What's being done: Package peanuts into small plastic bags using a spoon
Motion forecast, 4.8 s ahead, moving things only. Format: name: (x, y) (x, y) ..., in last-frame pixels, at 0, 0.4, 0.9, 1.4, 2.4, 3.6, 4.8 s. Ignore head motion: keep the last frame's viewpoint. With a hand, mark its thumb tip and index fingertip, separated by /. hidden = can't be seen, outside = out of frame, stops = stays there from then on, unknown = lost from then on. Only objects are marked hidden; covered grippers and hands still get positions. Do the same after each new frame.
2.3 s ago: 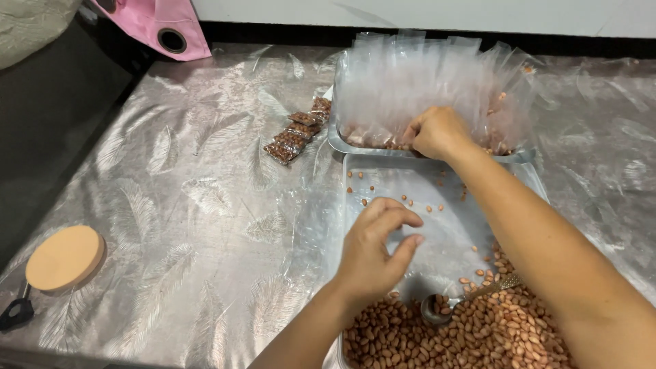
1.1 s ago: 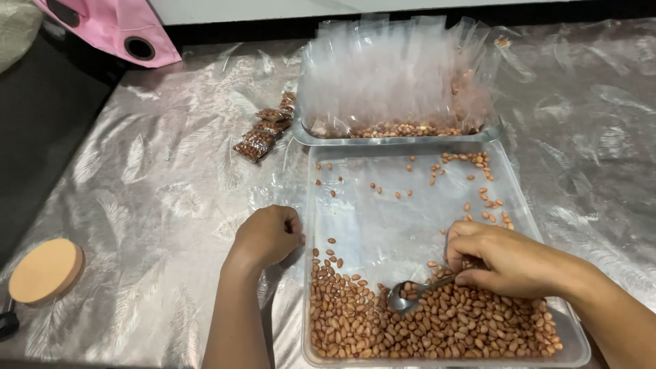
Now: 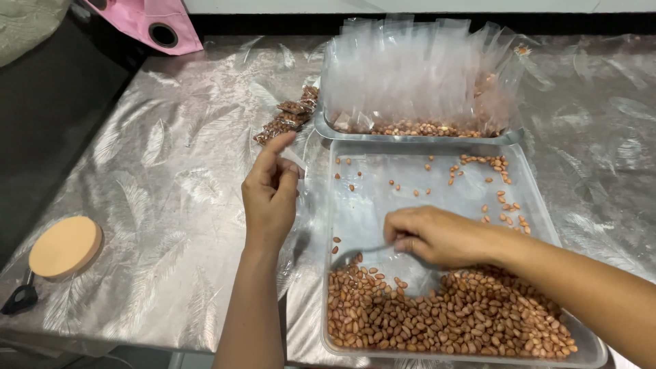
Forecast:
metal spoon with gold handle: (379, 249) (446, 292) (504, 230) (496, 260) (485, 246) (502, 210) (491, 236)
small clear plastic bag: (294, 167) (322, 177) (356, 190) (380, 212) (389, 220) (416, 250) (414, 254)
left hand: (290, 171)/(295, 139) (323, 189)/(331, 142) (345, 182)/(347, 172) (362, 209)/(377, 198) (386, 213)/(385, 215) (414, 258)/(416, 247) (404, 264)/(418, 239)
right hand: (397, 245)/(399, 250) (472, 286)/(468, 287) (530, 199)/(512, 209) (522, 233)/(513, 254) (511, 218)/(486, 240) (564, 191)/(541, 203) (534, 195)/(517, 208)

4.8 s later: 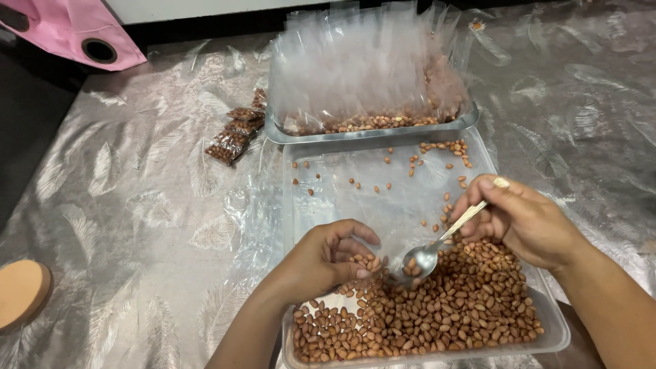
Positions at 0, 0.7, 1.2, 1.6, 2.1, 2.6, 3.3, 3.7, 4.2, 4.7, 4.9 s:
metal spoon with gold handle: (449, 233) (448, 218) (445, 207) (425, 263) (418, 267) stops
small clear plastic bag: (373, 262) (374, 258) (341, 217) (335, 220) (355, 237) (357, 244) (434, 110) (403, 108) (385, 114) (382, 116) (377, 117)
left hand: (363, 274)/(376, 245) (365, 279)/(379, 252) (328, 213)/(334, 193) (329, 212)/(335, 206) (352, 229)/(356, 218) (352, 238)/(347, 237) (347, 227)/(340, 209) (345, 232)/(343, 222) (343, 236)/(344, 229) (340, 241)/(342, 237) (339, 234)/(340, 227)
right hand: (489, 185)/(473, 201) (513, 208)/(496, 219) (511, 181)/(483, 191) (449, 242)/(450, 259) (364, 237)/(357, 240) (364, 251)/(366, 246) (447, 125)/(442, 118) (412, 117)/(411, 115) (400, 124)/(395, 124) (407, 120)/(391, 123) (409, 126)/(385, 128)

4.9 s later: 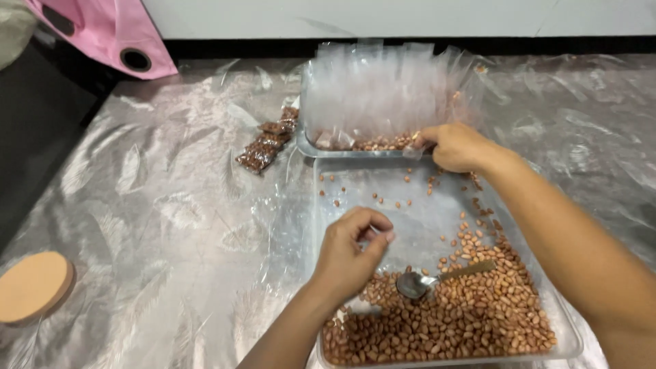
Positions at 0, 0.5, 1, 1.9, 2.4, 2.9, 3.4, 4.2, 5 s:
metal spoon with gold handle: (444, 277) (444, 277) (453, 288) (462, 246) (454, 245) (486, 249) (487, 224) (494, 221) (514, 211)
small clear plastic bag: hidden hidden (310, 225) (302, 190) (397, 247) (408, 248) (412, 252) stops
left hand: (389, 239)/(390, 232) (291, 211)/(293, 200) (315, 235)/(311, 229) (299, 192)/(293, 168) (390, 244)/(392, 237) (396, 252)/(396, 239) (399, 251)/(400, 242) (401, 264)/(409, 234) (401, 268)/(412, 237)
right hand: (446, 151)/(421, 152) (473, 259)/(467, 259) (477, 289)/(471, 288) (487, 248)/(478, 245) (490, 229)/(467, 232) (520, 215)/(503, 226) (531, 208)/(509, 212) (519, 202)/(498, 210) (558, 188)/(540, 198)

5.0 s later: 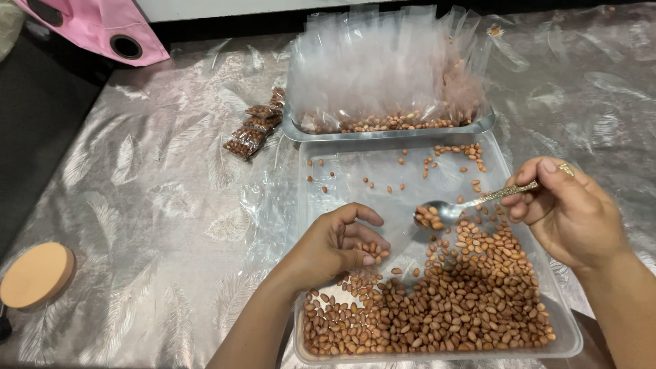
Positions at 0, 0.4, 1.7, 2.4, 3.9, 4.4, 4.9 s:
metal spoon with gold handle: (484, 199) (453, 208) (375, 294) (375, 294) (424, 276) (454, 215) (463, 271)
small clear plastic bag: (382, 245) (379, 240) (373, 249) (433, 119) hidden hidden hidden
small clear plastic bag: hidden hidden hidden hidden (271, 207) (307, 198) (359, 237)
left hand: (367, 259)/(381, 226) (370, 254)/(381, 212) (379, 252)/(366, 248) (317, 200)/(307, 193) (260, 213)/(263, 207) (292, 194)/(284, 178) (347, 232)/(345, 226)
right hand: (547, 166)/(525, 179) (516, 224)/(497, 216) (383, 266)/(375, 251) (435, 132)/(440, 127) (445, 272)/(449, 275) (476, 214)/(471, 211) (482, 263)/(487, 267)

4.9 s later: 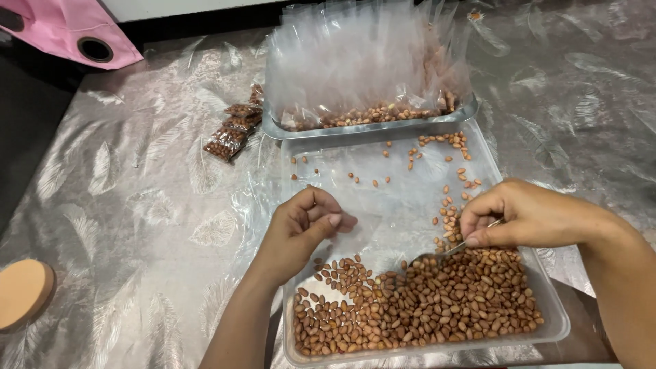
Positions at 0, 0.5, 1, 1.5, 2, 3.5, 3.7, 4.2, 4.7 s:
metal spoon with gold handle: (454, 249) (432, 229) (451, 194) (435, 190) (444, 174) (424, 184) (431, 168) (410, 234) (407, 235)
small clear plastic bag: (351, 225) (367, 238) (374, 238) (375, 236) (366, 239) (364, 238) (360, 225) (346, 235) (358, 229)
left hand: (338, 222)/(336, 215) (348, 236)/(348, 219) (354, 243)/(358, 228) (361, 245)/(364, 219) (356, 243)/(359, 214) (355, 232)/(351, 224) (343, 223)/(339, 198) (343, 215)/(339, 206) (369, 245)/(357, 204)
right hand: (474, 245)/(479, 248) (455, 181)/(444, 197) (512, 144)/(500, 160) (503, 157)/(485, 170) (531, 139)/(510, 153) (506, 170)/(487, 181) (493, 149)/(475, 158) (436, 235)/(431, 236) (372, 246)/(378, 244)

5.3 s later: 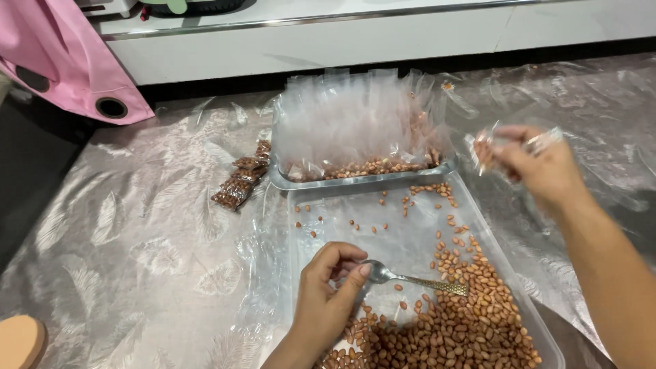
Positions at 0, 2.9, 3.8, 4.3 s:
left hand: (369, 270)/(369, 261) (210, 235)/(196, 227) (270, 266)/(244, 254) (245, 256)/(237, 249)

